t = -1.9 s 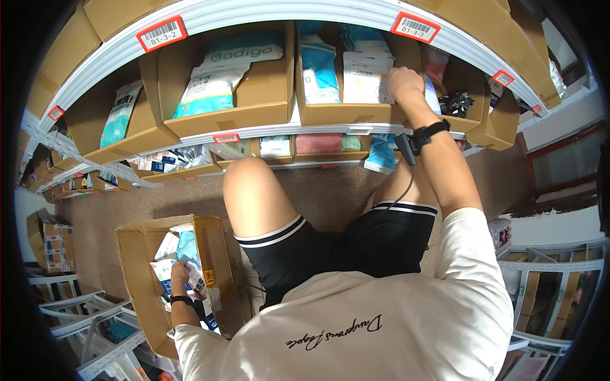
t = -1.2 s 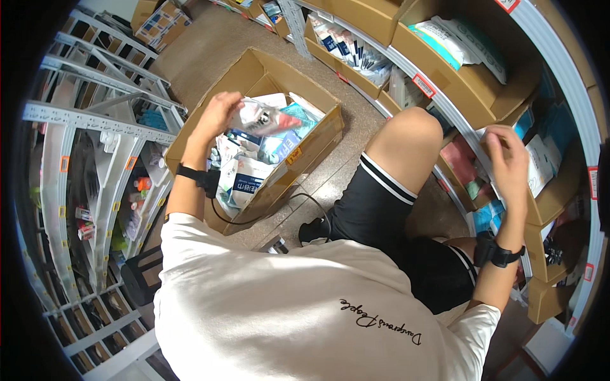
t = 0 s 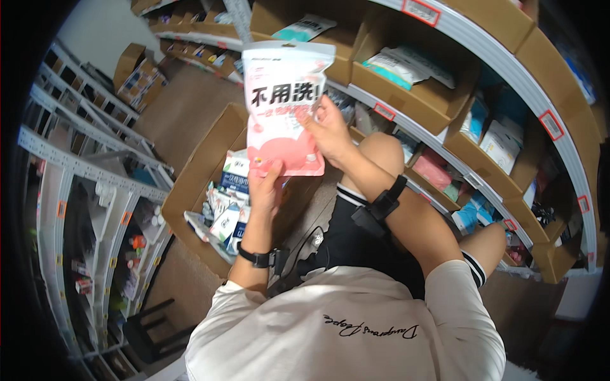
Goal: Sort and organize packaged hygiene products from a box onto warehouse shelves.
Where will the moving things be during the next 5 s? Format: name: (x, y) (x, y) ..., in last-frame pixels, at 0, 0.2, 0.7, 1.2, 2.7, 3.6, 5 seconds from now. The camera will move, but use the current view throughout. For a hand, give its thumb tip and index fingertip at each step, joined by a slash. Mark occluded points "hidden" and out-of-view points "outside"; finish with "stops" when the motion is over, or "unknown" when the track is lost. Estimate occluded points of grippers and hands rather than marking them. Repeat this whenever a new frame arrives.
pink and white underwear pouch: (285, 110) (293, 108) (313, 107) (377, 110) (498, 187) (494, 186) (483, 171)
pink and white underwear pouch: (546, 174) (546, 174) (546, 174) (546, 174) (546, 174) (546, 185) (563, 223)
cardboard bin with mixed packets: (539, 208) (539, 208) (539, 208) (539, 208) (539, 211) (535, 223) (535, 223)
left hand: (278, 161)/(269, 146) (286, 158)/(274, 142) (309, 167)/(296, 143) (332, 160)/(342, 144) (485, 204)/(486, 173) (476, 216)/(475, 173) (478, 176)/(469, 153)
right hand: (296, 113)/(299, 98) (307, 109)/(308, 96) (333, 104)/(331, 96) (397, 116)/(394, 105) (525, 220)/(531, 216) (554, 193)/(560, 188) (561, 240)/(571, 235)

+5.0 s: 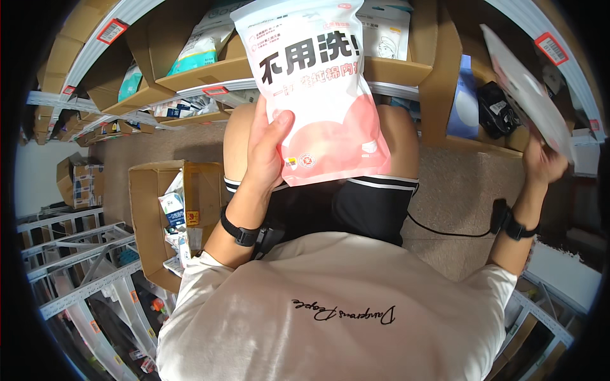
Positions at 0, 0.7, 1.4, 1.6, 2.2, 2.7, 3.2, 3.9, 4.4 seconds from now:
pink and white underwear pouch: (315, 88) (351, 133) (354, 141) (354, 143) (361, 140) (365, 145) (387, 176) (383, 116) (348, 113)
pink and white underwear pouch: (527, 92) (406, 159) (405, 167) (405, 169) (414, 148) (417, 162) (431, 93) (489, 132) (489, 46)
left hand: (290, 109)/(289, 77) (323, 143)/(333, 116) (328, 142)/(338, 122) (329, 142)/(340, 123) (335, 154)/(344, 125) (338, 165)/(347, 133) (343, 186)/(359, 150) (361, 157)/(367, 128) (327, 163)/(327, 137)
right hand: (537, 118)/(550, 107) (423, 138)/(437, 129) (393, 228)/(388, 219) (392, 228)/(389, 220) (385, 202)/(382, 178) (411, 159)/(438, 140) (402, 176)/(428, 146) (502, 129)/(507, 123) (497, 30)/(496, 28)

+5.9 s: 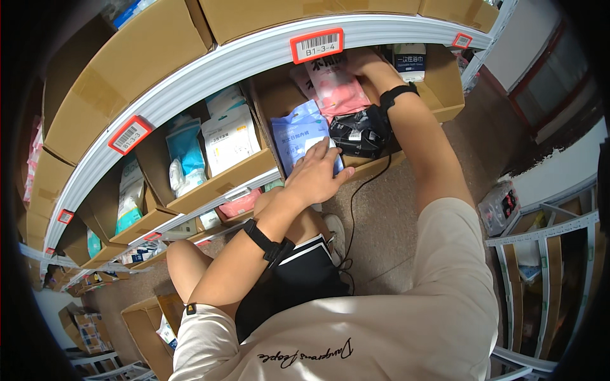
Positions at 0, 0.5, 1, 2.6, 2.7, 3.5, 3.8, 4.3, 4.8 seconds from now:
pink and white underwear pouch: (335, 84) (298, 82) stops
cardboard bin with mixed packets: (329, 122) (329, 122) (326, 116) (322, 99) stops
crumpled black packet: (358, 133) (375, 135) (337, 97) stops
turquoise underwear pack: hidden hidden hidden (156, 312) (151, 313) (129, 311) (134, 305) (132, 299) (135, 284)
left hand: (350, 172)/(334, 147) (371, 160)/(352, 150) (263, 235)/(262, 218) (157, 326)/(152, 313) (150, 330)/(147, 315) (158, 331)/(141, 310) (171, 336)/(149, 312) (164, 327)/(151, 316) (168, 320)/(153, 306)
right hand: (341, 67)/(343, 54) (385, 141)/(399, 119) (322, 164)/(367, 140) (169, 305)/(155, 287) (168, 305)/(155, 288) (105, 289)/(106, 284) (99, 270)/(102, 268) (98, 259)/(101, 256) (103, 235)/(106, 231)

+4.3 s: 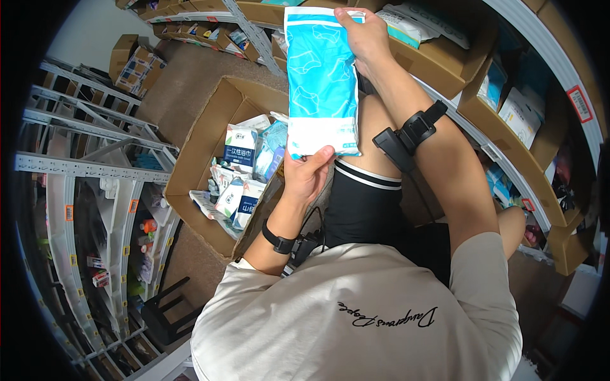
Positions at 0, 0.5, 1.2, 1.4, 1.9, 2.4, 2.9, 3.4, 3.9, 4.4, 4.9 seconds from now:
turquoise underwear pack: (323, 82) (365, 82) (471, 121) (492, 139) (496, 148) (501, 150) (461, 138) (469, 135) (469, 134) (470, 133) (488, 136)
cardboard bin with turquoise and white packs: (510, 112) (510, 112) (510, 112) (510, 112) (510, 112) (510, 112) (515, 111) (511, 146) (501, 138) stops
left hand: (330, 148)/(316, 119) (361, 154)/(351, 120) (443, 178)/(445, 146) (469, 193)/(474, 153) (487, 197)/(488, 160) (487, 176)/(491, 153) (455, 154)/(453, 134) (462, 151)/(459, 127) unknown
right hand: (336, 11)/(336, 14) (388, 11)/(386, 13) (510, 77)/(504, 75) (528, 97)/(525, 94) (530, 107)/(526, 104) (534, 109)/(532, 106) (507, 131)/(515, 129) (489, 191)/(492, 191) (514, 160)/(518, 133) (519, 160)/(523, 135) (480, 219)/(486, 196)

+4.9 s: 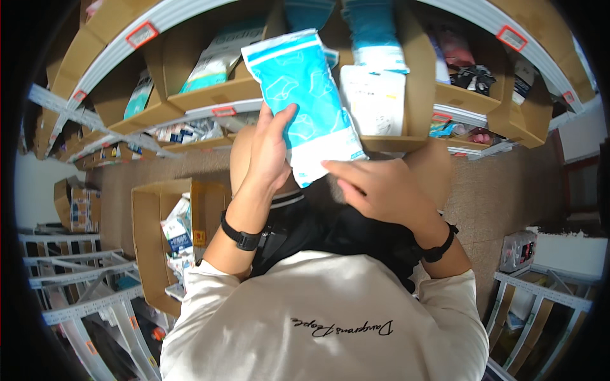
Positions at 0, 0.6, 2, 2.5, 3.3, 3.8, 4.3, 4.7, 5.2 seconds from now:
turquoise underwear pack: (305, 105) (366, 34) (366, 20) stops
cardboard bin with turquoise and white packs: (353, 86) (350, 84) (341, 57) (354, 54) stops
white hair towel pouch: hidden hidden hidden hidden (212, 194) (143, 195) (127, 163) (146, 175) (153, 177)
left hand: (290, 104)/(292, 88) (369, 17)/(355, 14) (227, 106)/(233, 94) (184, 214)/(177, 210) (206, 202)/(207, 199) (135, 212)/(140, 215) (135, 213)/(135, 192) (157, 223)/(156, 193) (171, 220)/(161, 193)
right hand: (346, 186)/(326, 164) (378, 145)/(388, 119) (366, 88)/(377, 77) (180, 203)/(186, 194) (200, 209)/(202, 207) (195, 204)/(197, 196) (155, 147)/(157, 139) (135, 124)/(153, 118) (139, 123)/(153, 122)

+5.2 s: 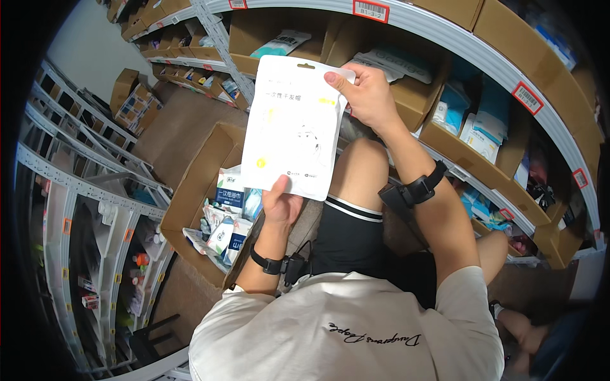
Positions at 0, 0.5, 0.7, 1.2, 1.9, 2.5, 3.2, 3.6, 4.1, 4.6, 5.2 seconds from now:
white hair towel pouch: (295, 128) (345, 118) (369, 116) (418, 132) (451, 150) (458, 120) (451, 113) (456, 119) (475, 151) (484, 118) (470, 138)
white hair towel pouch: (479, 140) (479, 140) (479, 140) (479, 140) (479, 140) (475, 144) (512, 152) (505, 163) (504, 112) (485, 126) (471, 144)
left hand: (284, 176)/(279, 146) (313, 162)/(311, 140) (337, 159)/(332, 138) (370, 169)/(379, 149) (426, 163)/(424, 151) (447, 125)/(447, 107) (438, 118)/(440, 104) (442, 127)/(446, 113) (464, 155)/(462, 134) (448, 134)/(449, 120) (461, 135)/(465, 128)
right hand: (326, 75)/(329, 84) (381, 71)/(373, 72) (398, 97)/(392, 89) (444, 125)/(440, 114) (478, 146)/(474, 135) (469, 153)/(493, 148) (528, 162)/(530, 163) (521, 181)/(519, 178) (496, 168)/(494, 172) (496, 118)/(496, 103) (482, 120)/(486, 113)

